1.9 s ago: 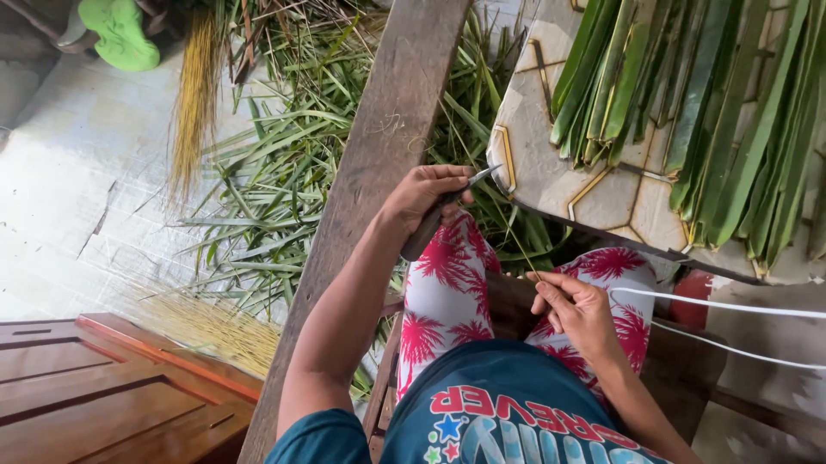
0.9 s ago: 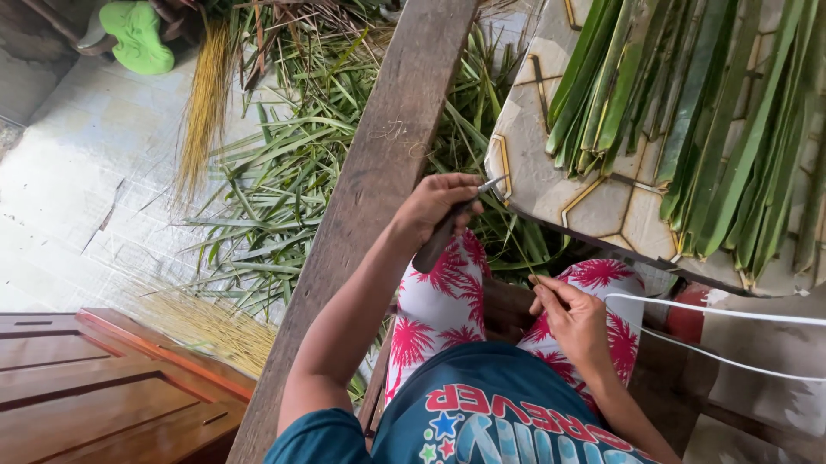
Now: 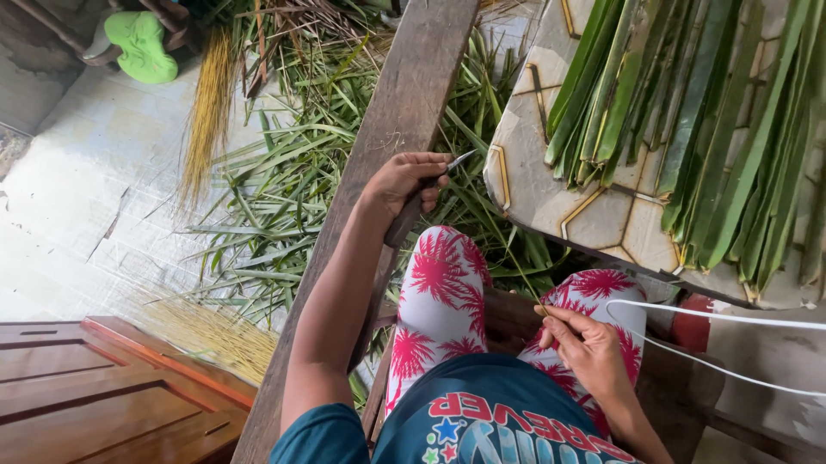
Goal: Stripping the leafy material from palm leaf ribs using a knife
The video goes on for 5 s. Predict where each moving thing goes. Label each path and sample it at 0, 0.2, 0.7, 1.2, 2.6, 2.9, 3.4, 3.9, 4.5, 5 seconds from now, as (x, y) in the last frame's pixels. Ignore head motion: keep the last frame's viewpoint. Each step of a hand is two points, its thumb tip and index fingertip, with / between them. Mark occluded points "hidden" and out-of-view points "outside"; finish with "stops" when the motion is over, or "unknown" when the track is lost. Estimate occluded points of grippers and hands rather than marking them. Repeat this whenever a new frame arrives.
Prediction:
small knife with dark handle: (422, 191) (403, 168) (369, 141) (446, 243) (402, 173) (402, 159) (381, 171) (426, 227) (361, 159) (351, 140)
thin palm leaf rib: (494, 227) (487, 224) (484, 223) (505, 230) (490, 221) (489, 217) (498, 225) (490, 235) (469, 220) (473, 213)
left hand: (447, 168)/(452, 162) (420, 140)/(431, 135) (383, 104)/(391, 99) (472, 215)/(476, 207) (422, 142)/(428, 132) (420, 128)/(430, 121) (399, 132)/(409, 125) (448, 195)/(457, 187) (376, 124)/(378, 113) (353, 102)/(358, 87)
right hand: (549, 325)/(538, 309) (556, 341)/(545, 323) (568, 345)/(557, 330) (550, 312)/(551, 290) (556, 329)/(560, 310) (558, 330)/(561, 310) (563, 329)/(566, 309) (551, 322)/(555, 302) (561, 330)/(561, 314) (583, 323)/(578, 309)

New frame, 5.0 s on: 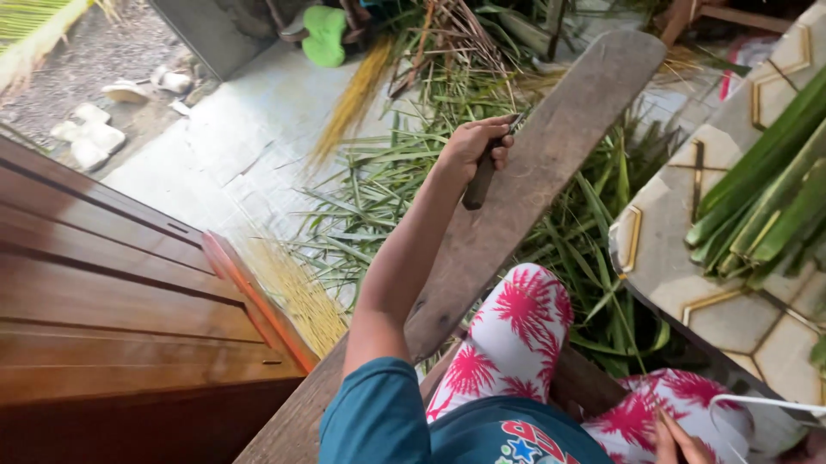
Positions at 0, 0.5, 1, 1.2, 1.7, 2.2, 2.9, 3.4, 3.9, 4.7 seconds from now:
small knife with dark handle: (489, 160) (552, 265) (554, 281) (552, 283) (544, 278) (533, 262) (530, 229) (555, 221) (531, 218) (517, 182)
thin palm leaf rib: (581, 264) (606, 272) (603, 269) (601, 270) (593, 259) (577, 237) (575, 222) (605, 220) (595, 220) (582, 239)
left hand: (506, 128)/(514, 116) (577, 248)/(590, 245) (584, 267)/(594, 262) (583, 268)/(594, 264) (580, 258)/(592, 251) (561, 245)/(572, 236) (559, 216)/(569, 208) (588, 207)/(601, 202) (562, 194)/(572, 188) (532, 149)/(542, 138)
right hand: (661, 423)/(659, 405) (631, 381)/(635, 369) (614, 329)/(611, 316) (609, 325)/(607, 312) (608, 330)/(603, 316) (605, 356)/(596, 341) (609, 373)/(596, 358) (625, 379)/(614, 364) (622, 378)/(612, 362) (623, 384)/(615, 368)

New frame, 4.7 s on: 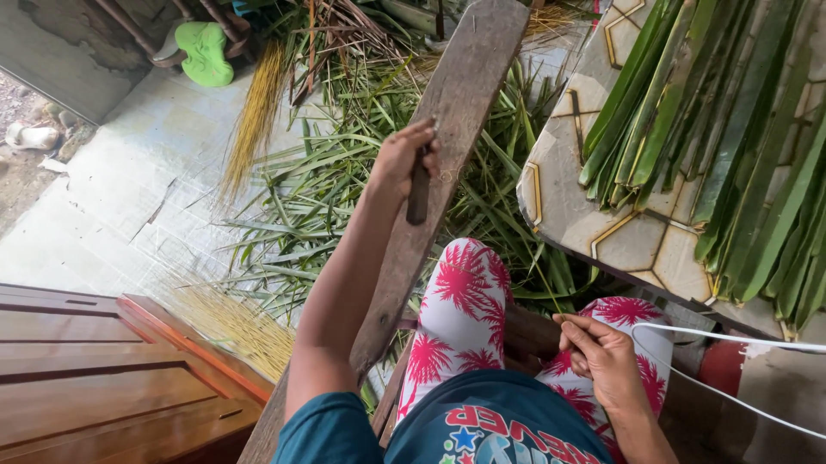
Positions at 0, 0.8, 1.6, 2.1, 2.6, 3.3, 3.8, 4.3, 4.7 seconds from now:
small knife with dark handle: (422, 168) (463, 236) (459, 241) (457, 228) (428, 192) (450, 228) (412, 172) (469, 280) (450, 261)
thin palm leaf rib: (497, 206) (500, 208) (499, 208) (493, 204) (496, 214) (491, 203) (496, 210) (500, 224) (482, 209)
left hand: (425, 132)/(434, 119) (491, 211)/(497, 204) (485, 215)/(493, 207) (481, 205)/(488, 197) (443, 154)/(450, 153) (472, 202)/(480, 197) (412, 139)/(412, 122) (498, 254)/(505, 248) (474, 228)/(482, 220)
right hand: (564, 329)/(555, 317) (564, 316)/(565, 298) (556, 317)/(548, 302) (555, 324)/(549, 307) (566, 342)/(558, 326) (564, 331)/(562, 313) (570, 333)/(568, 316) (534, 305)/(523, 292) (541, 323)/(527, 312)

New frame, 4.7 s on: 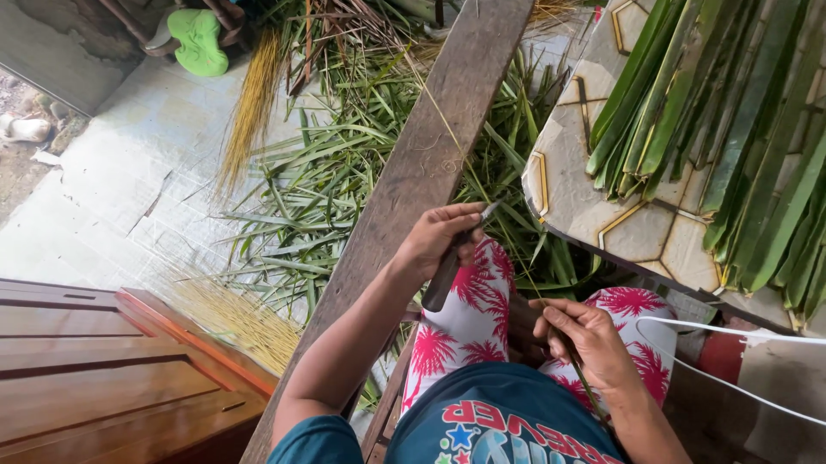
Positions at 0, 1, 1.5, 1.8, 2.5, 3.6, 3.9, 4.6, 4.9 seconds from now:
small knife with dark handle: (454, 253) (435, 209) (446, 220) (466, 249) (449, 219) (461, 229) (440, 192) (463, 245) (456, 224)
thin palm leaf rib: (487, 200) (478, 185) (505, 180) (491, 190) (484, 180) (496, 183) (488, 171) (484, 179) (485, 167)
left hand: (479, 219)/(486, 210) (457, 180)/(465, 169) (465, 183)/(477, 176) (492, 220)/(501, 212) (471, 190)/(479, 184) (485, 202)/(494, 198) (460, 157)/(466, 152) (494, 218)/(503, 213) (479, 195)/(487, 191)
right hand: (546, 314)/(531, 303) (552, 327)/(533, 322) (558, 311)/(548, 297) (549, 301)/(542, 285) (561, 317)/(557, 297) (553, 310)/(542, 294) (562, 322)/(550, 306) (561, 305)/(563, 283) (560, 311)/(558, 291)

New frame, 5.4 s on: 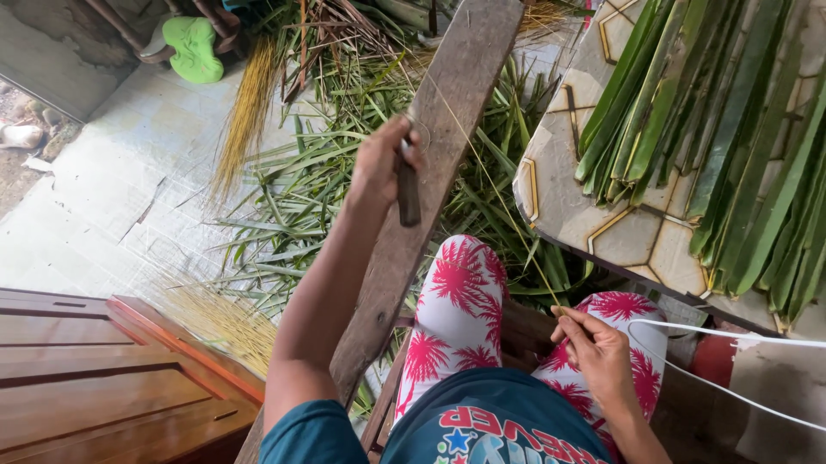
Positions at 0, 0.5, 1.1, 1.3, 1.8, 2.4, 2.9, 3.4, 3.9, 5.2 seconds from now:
small knife with dark handle: (407, 168) (475, 268) (468, 271) (465, 270) (443, 239) (450, 256) (429, 222) (467, 262) (449, 244) (437, 237)
thin palm leaf rib: (485, 174) (487, 182) (488, 186) (486, 186) (469, 182) (489, 178) (458, 180) (467, 170) (460, 169) (459, 171)
left hand: (403, 122)/(414, 115) (502, 243)/(506, 237) (495, 246)/(503, 236) (494, 245)/(502, 236) (460, 210)/(471, 203) (476, 226)/(484, 219) (440, 188)/(443, 181) (495, 232)/(503, 222) (470, 213)/(476, 204) (456, 203)/(462, 193)
right hand: (562, 325)/(556, 308) (534, 286)/(522, 277) (537, 292)/(523, 293) (536, 292)/(522, 292) (532, 316)/(515, 316) (538, 289)/(521, 286) (535, 305)/(517, 302) (538, 281)/(529, 273) (537, 290)/(528, 281) (533, 297)/(519, 289)

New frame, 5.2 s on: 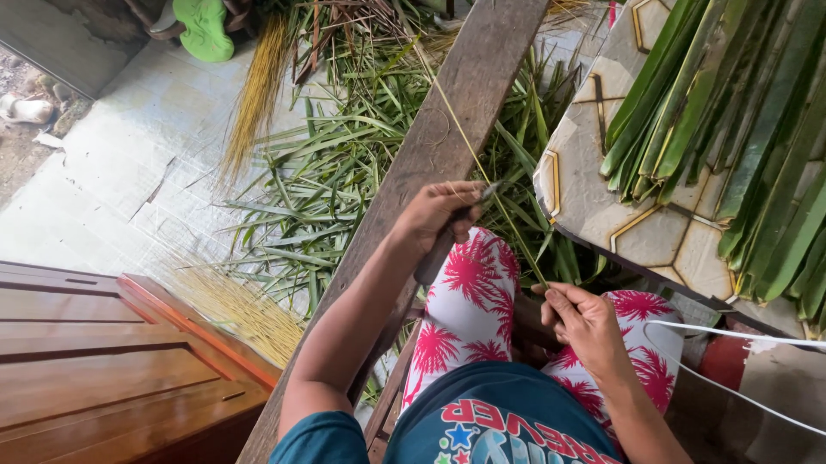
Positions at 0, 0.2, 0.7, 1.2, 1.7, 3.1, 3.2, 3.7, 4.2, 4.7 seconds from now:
small knife with dark handle: (450, 228) (435, 211) (458, 232) (463, 231) (483, 253) (421, 202) (432, 210) (472, 245) (461, 235) (415, 196)
thin palm leaf rib: (476, 161) (465, 165) (494, 149) (481, 150) (479, 141) (454, 158) (471, 148) (490, 126) (487, 130) (458, 147)
left hand: (472, 193)/(479, 183) (450, 176)/(454, 166) (477, 199)/(482, 194) (484, 198)/(489, 188) (511, 228)/(518, 220) (438, 163)/(438, 163) (449, 173)/(457, 173) (503, 216)/(512, 208) (485, 202)/(492, 193) (428, 157)/(431, 148)
right hand: (547, 293)/(533, 284) (557, 310)/(543, 302) (561, 281)/(546, 275) (543, 276)/(529, 267) (544, 267)/(535, 257) (554, 313)/(542, 300) (553, 303)/(538, 292) (536, 242)/(520, 242) (534, 260)/(515, 257) (540, 298)/(523, 295)

